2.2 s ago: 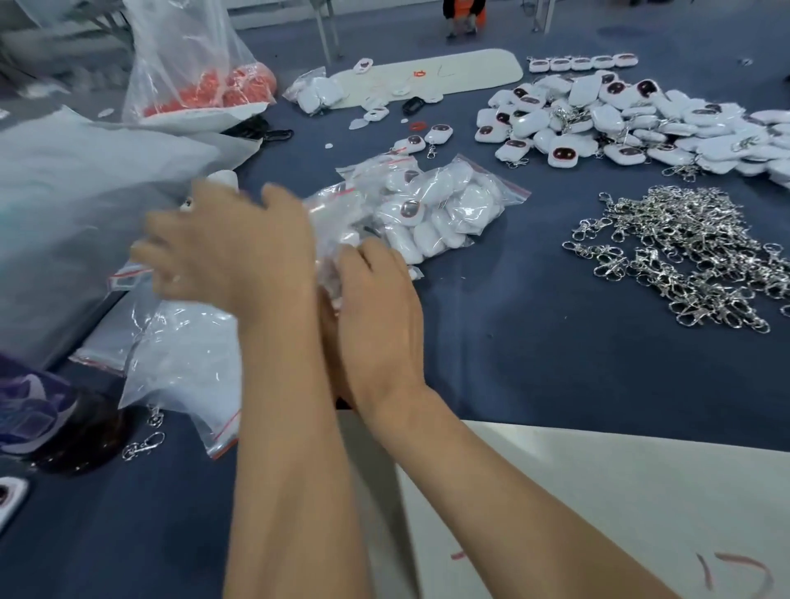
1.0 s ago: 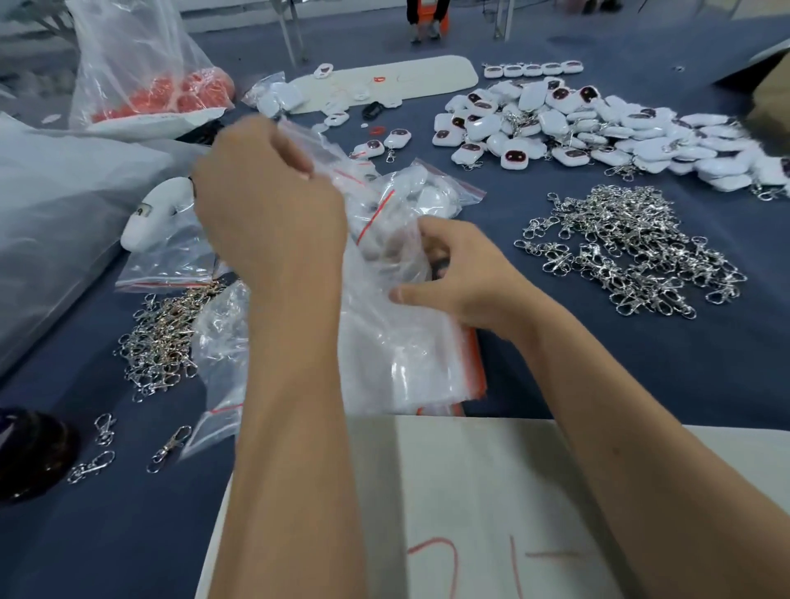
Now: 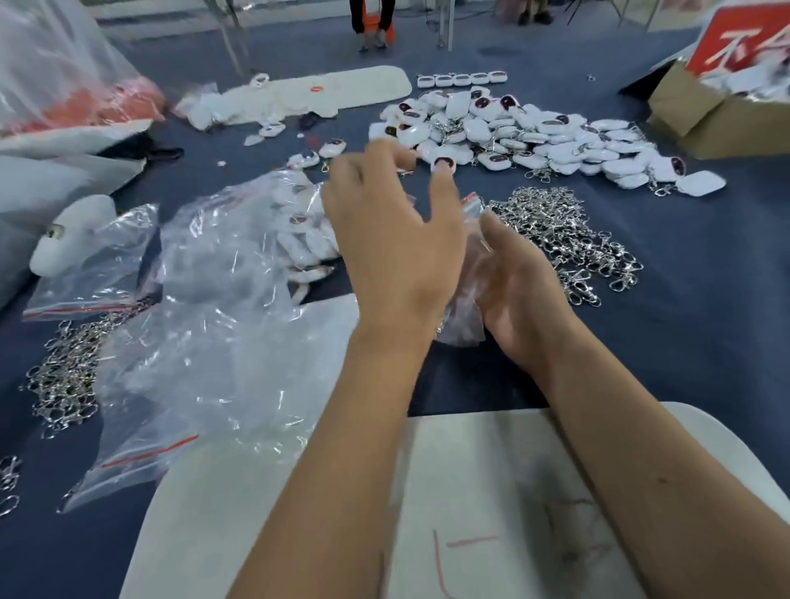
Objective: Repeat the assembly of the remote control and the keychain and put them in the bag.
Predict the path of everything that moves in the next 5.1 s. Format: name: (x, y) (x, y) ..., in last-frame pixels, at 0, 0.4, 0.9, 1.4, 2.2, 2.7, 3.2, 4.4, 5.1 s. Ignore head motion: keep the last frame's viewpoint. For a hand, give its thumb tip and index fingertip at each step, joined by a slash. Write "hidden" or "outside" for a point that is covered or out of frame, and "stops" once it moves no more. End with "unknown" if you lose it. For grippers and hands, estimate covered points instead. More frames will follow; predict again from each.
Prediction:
small clear zip bag with red seal: (465, 278) (443, 265) (471, 246) (443, 239) (445, 238) (442, 244) (439, 242) (463, 233) (450, 238)
left hand: (424, 153)/(411, 159) (421, 237)/(422, 249) (454, 249)/(464, 237) (366, 190)/(383, 197) (370, 197)/(389, 212) (364, 208)/(377, 247) (356, 215)/(358, 255) (466, 259)/(445, 248) (412, 246)/(414, 249)
right hand: (468, 229)/(442, 248) (476, 244)/(475, 239) (496, 207)/(464, 262) (496, 217)/(475, 220) (516, 216)/(508, 235) (510, 226)/(499, 236) (489, 216)/(505, 250) (470, 244)/(467, 249) (478, 234)/(471, 247)

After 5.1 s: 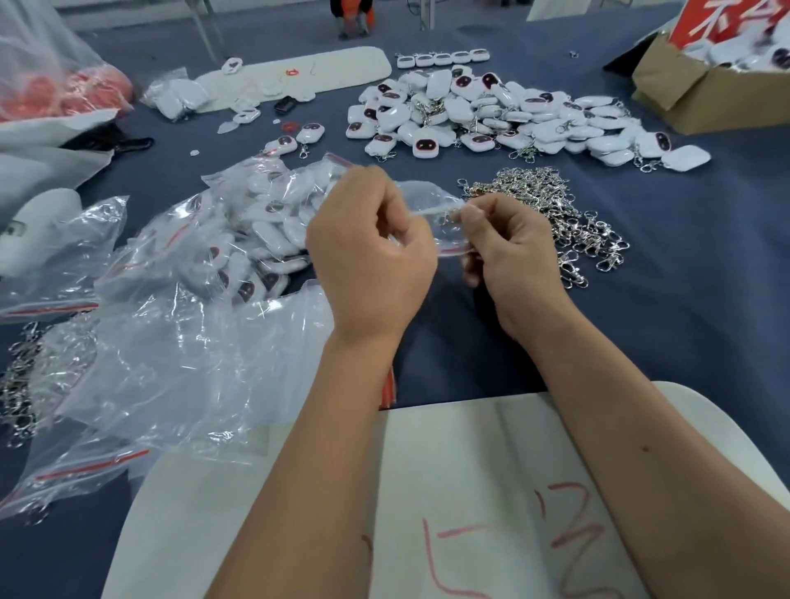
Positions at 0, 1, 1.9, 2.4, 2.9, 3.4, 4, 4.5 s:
small clear zip bag with red seal: (432, 220) (354, 256) (422, 281) (424, 283) (426, 285) (426, 284) (426, 278) (421, 260)
white remote with keychain: (425, 146) hidden (463, 202) (453, 213) (450, 218) (449, 216) (462, 208) (468, 202)
left hand: (392, 229)/(393, 231) (449, 251)/(442, 256) (409, 235)/(420, 215) (418, 224)/(432, 219) (430, 218)/(435, 216) (426, 210)/(437, 219) (422, 229)/(431, 218) (443, 226)/(424, 227)
right hand: (461, 215)/(455, 229) (445, 176)/(405, 143) (440, 210)/(438, 187) (458, 201)/(445, 224) (454, 201)/(437, 221) (435, 217)/(437, 229) (461, 221)/(450, 218) (466, 220)/(453, 211)

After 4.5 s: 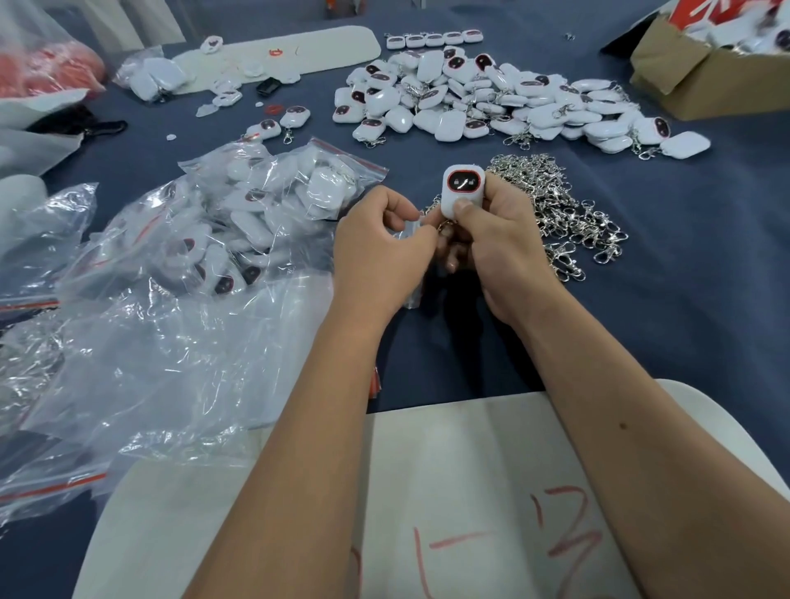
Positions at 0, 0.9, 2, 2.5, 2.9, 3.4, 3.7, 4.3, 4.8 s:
small clear zip bag with red seal: (412, 253) (409, 231) (390, 242) (362, 240) (360, 243) (348, 246) stops
white remote with keychain: (462, 191) hidden hidden (354, 243) hidden hidden hidden hidden hidden
white remote with keychain: (451, 127) (451, 127) (451, 127) (442, 139) (454, 122) (441, 213) (439, 216) (432, 209) (421, 205)
left hand: (435, 217)/(415, 218) (392, 205)/(389, 202) (439, 216)/(432, 221) (454, 236)/(440, 244) (433, 221)/(434, 230) (421, 200)/(426, 209) (420, 202)/(426, 201) (425, 200)/(429, 200) (407, 200)/(411, 202)
right hand: (459, 211)/(446, 200) (419, 223)/(407, 223) (482, 140)/(461, 148) (458, 157)/(437, 138) (474, 103)/(460, 103) (445, 202)/(430, 195) (447, 207)/(425, 197) (441, 208)/(437, 186) (429, 226)/(424, 205)

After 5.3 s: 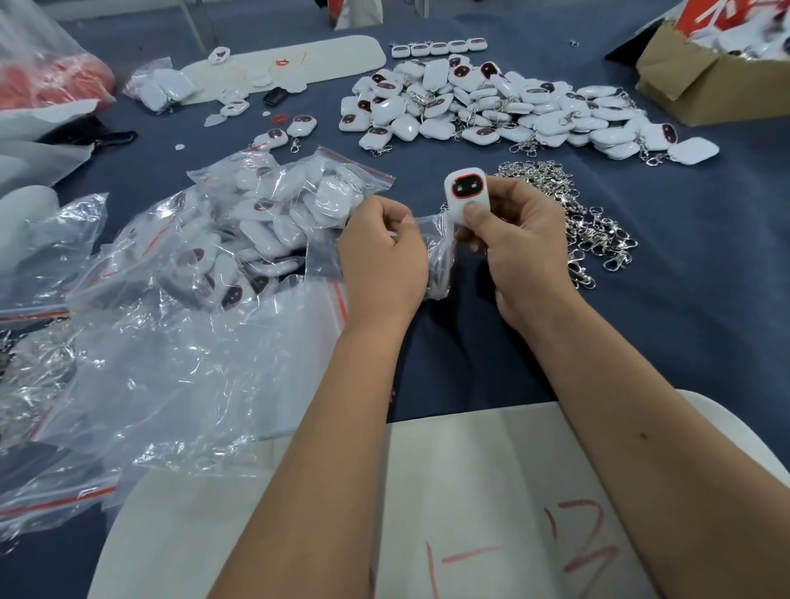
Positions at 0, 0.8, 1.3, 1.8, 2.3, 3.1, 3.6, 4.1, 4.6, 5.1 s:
small clear zip bag with red seal: (364, 254) (363, 250) (351, 245) (360, 244) (370, 237) (370, 250) (386, 249) (378, 255) stops
white remote with keychain: hidden hidden hidden hidden hidden (364, 248) (357, 247) (350, 246) (342, 246) (344, 243)
white remote with keychain: (467, 195) (437, 237) hidden hidden hidden hidden hidden hidden hidden hidden
white remote with keychain: (479, 133) (479, 133) (479, 133) (479, 133) (479, 133) (475, 131) (468, 134) (453, 208) (453, 218) (461, 217)
left hand: (403, 219)/(411, 217) (403, 229)/(406, 217) (416, 202)/(411, 204) (395, 209)/(388, 209) (411, 187)/(407, 197) (434, 258)/(459, 248) (398, 263)/(423, 242) (424, 199)/(432, 200) (439, 221)/(438, 223) (446, 225)/(446, 225)
right hand: (469, 209)/(469, 192) (450, 233)/(437, 221) (426, 236)/(413, 215) (433, 249)/(405, 221) (421, 252)/(406, 249) (483, 167)/(478, 137) (476, 137)/(482, 139) (457, 220)/(457, 186) (456, 216)/(449, 202) (452, 219)/(451, 209)

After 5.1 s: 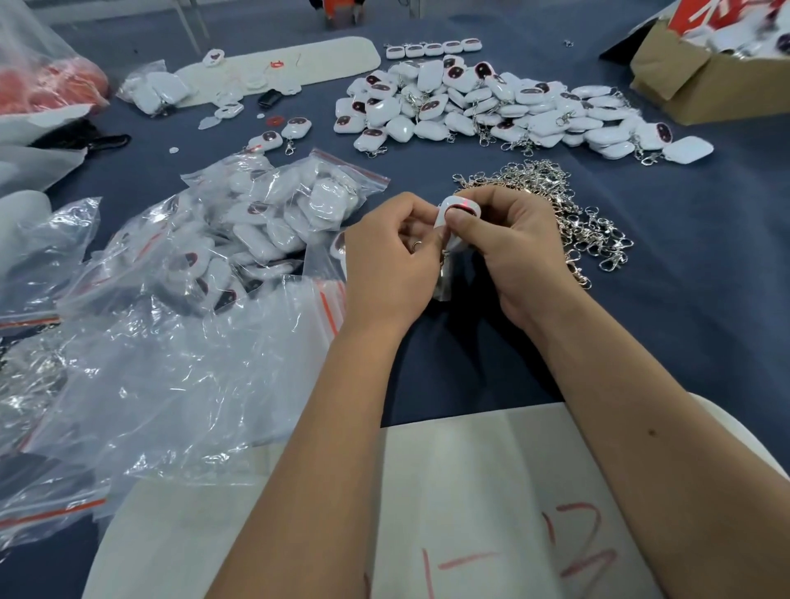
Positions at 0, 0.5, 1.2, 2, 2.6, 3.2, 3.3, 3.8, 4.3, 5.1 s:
small clear zip bag with red seal: (370, 256) (370, 254) (367, 249) (375, 240) (374, 245) (370, 257) (370, 257) (366, 258) (366, 255) (362, 261)
white remote with keychain: (456, 219) (447, 206) (478, 184) (420, 218) hidden hidden hidden hidden hidden hidden
white remote with keychain: (688, 149) (688, 149) (688, 149) (688, 149) (688, 149) (688, 149) (678, 133) (627, 139) (555, 146) (447, 208)
white remote with keychain: (653, 136) (653, 136) (653, 136) (653, 136) (653, 136) (653, 136) (653, 136) (652, 139) (646, 154) (631, 188)
left hand: (440, 227)/(441, 227) (434, 218)/(432, 217) (456, 241)/(422, 231) (387, 196)/(391, 190) (427, 206)/(431, 206) (451, 248)/(459, 248) (450, 250)/(460, 248) (451, 247)/(459, 247) (446, 248)/(454, 249) (435, 210)/(436, 222)
right hand: (447, 220)/(446, 211) (441, 216)/(439, 204) (474, 202)/(474, 191) (426, 240)/(412, 239) (467, 204)/(454, 196) (595, 172)/(633, 152) (595, 171)/(620, 157) (583, 170)/(614, 145) (526, 169)/(540, 142) (450, 216)/(438, 210)

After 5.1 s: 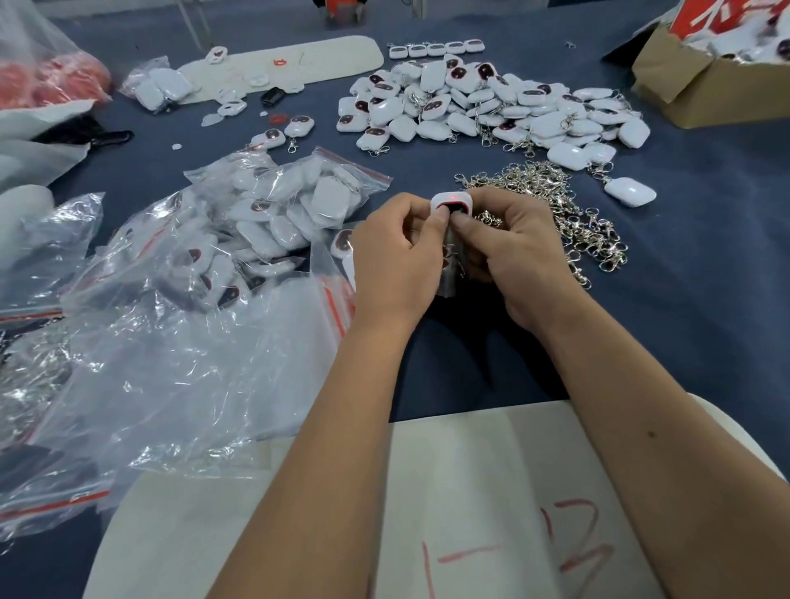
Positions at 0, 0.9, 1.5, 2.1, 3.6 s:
small clear zip bag with red seal: (364, 259) (401, 253) (375, 259) (376, 253) (383, 256)
white remote with keychain: (451, 207) (489, 197) (493, 200) (484, 198) hidden
left hand: (437, 209)/(438, 222) (402, 191)/(417, 206) (442, 221)/(441, 248) (454, 235)/(427, 237) (511, 251)/(502, 268)
right hand: (452, 216)/(440, 210) (483, 192)/(474, 198) (463, 201)/(463, 203) (463, 212)/(457, 192) (585, 201)/(589, 180)

